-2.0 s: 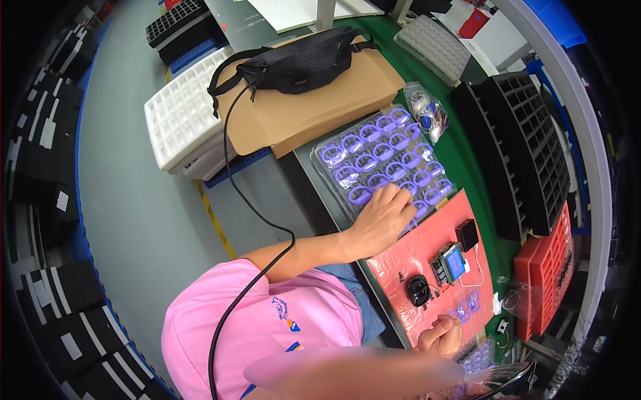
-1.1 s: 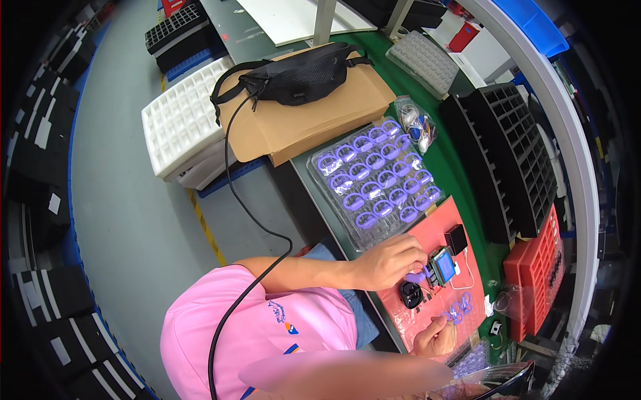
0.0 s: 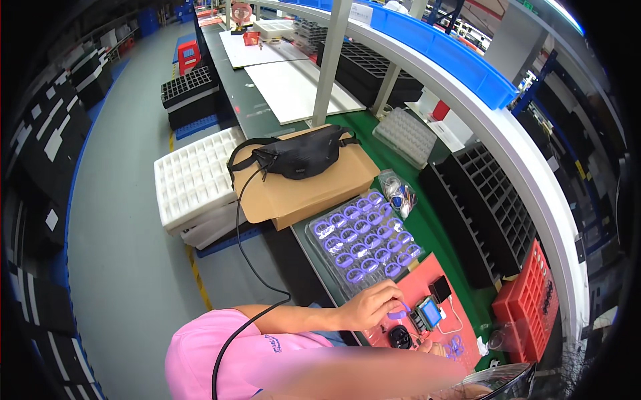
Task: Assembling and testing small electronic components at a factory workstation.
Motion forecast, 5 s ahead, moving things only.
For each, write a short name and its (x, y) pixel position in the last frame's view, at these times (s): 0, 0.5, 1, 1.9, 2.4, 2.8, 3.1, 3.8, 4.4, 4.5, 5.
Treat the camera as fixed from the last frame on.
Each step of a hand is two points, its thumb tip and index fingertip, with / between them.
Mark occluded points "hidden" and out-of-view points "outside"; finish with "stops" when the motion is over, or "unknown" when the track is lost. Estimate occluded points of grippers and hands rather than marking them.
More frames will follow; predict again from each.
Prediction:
purple ear-hook earbud: (399, 313) (394, 300) (390, 294) (387, 269) (387, 272) (387, 273) (381, 266) (342, 258) (346, 255) stops
left hand: (396, 304)/(399, 299) (391, 291)/(395, 287) (388, 284)/(390, 280) (387, 271)/(395, 268) (384, 274)/(394, 269) (382, 274)/(392, 267) (379, 269)/(387, 261) (344, 256)/(349, 260) stops
right hand: (428, 340)/(423, 351) (430, 332)/(423, 341) (437, 327)/(427, 326) (338, 329)/(366, 298) (334, 329)/(366, 295) (330, 331)/(366, 294) (343, 323)/(364, 293) (321, 228)/(325, 213) (326, 263)/(334, 247) (327, 268)/(335, 250) (358, 208)/(370, 196)

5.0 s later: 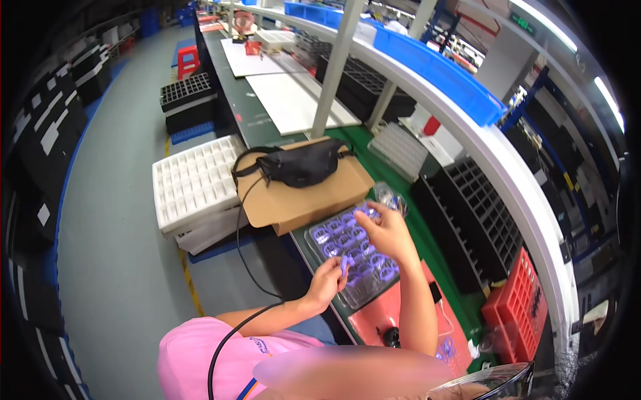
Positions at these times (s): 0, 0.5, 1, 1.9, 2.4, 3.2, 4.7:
purple ear-hook earbud: (346, 263) (346, 261) (345, 255) (366, 271) (367, 275) (376, 289) (400, 311)
left hand: (342, 264)/(347, 267) (343, 264)/(349, 262) (342, 258)/(348, 257) (362, 276)/(366, 278) (365, 278)/(369, 279) (372, 291)/(379, 289) (399, 308)/(403, 310)
right hand: (357, 216)/(367, 205) (359, 228)/(370, 215) (355, 282)/(363, 260) (324, 332)/(349, 299) (322, 335)/(350, 301) (326, 339)/(355, 307) (308, 356)/(329, 328)

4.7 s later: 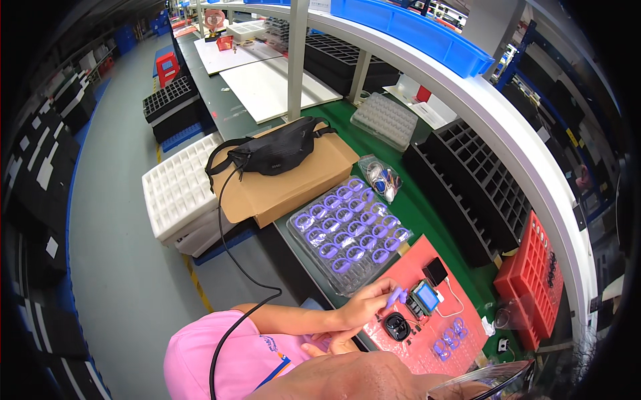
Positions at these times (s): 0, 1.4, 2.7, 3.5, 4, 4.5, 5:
purple ear-hook earbud: (396, 297) (362, 276) (362, 268) (363, 272) (366, 274) (364, 275) (364, 279)
left hand: (395, 294)/(400, 296) (360, 273)/(369, 272) (361, 267)/(368, 267) (363, 268)/(369, 268) (365, 270)/(373, 271) stops
right hand: (305, 350)/(327, 318) (283, 325)/(294, 315) (276, 324)/(287, 314) (277, 326)/(280, 300) (279, 320)/(285, 304) (277, 328)/(282, 313) (278, 328)/(284, 313)

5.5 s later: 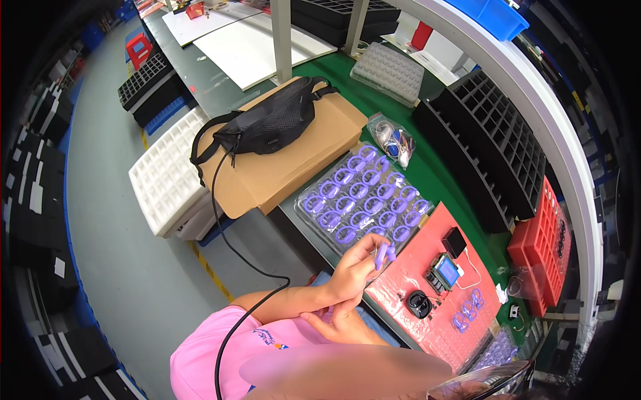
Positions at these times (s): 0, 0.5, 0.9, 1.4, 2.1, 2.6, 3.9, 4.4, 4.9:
purple ear-hook earbud: (384, 255) (381, 248) (381, 244) (377, 251) (400, 274) (402, 272) (407, 295) (410, 301) (411, 301)
left hand: (382, 250)/(389, 243) (378, 244)/(385, 235) (376, 239)/(384, 231) (371, 253)/(379, 234) (402, 267)/(407, 263) (400, 264)/(402, 260) (405, 296)/(408, 288) (407, 306)/(415, 293) (406, 307)/(415, 294)
right hand: (305, 318)/(319, 287) (316, 311)/(354, 276) (321, 308)/(357, 271) (325, 309)/(356, 278) (493, 370)/(493, 368) (485, 390)/(487, 388) (422, 308)/(427, 301) (412, 309)/(422, 301) (412, 309)/(423, 301)

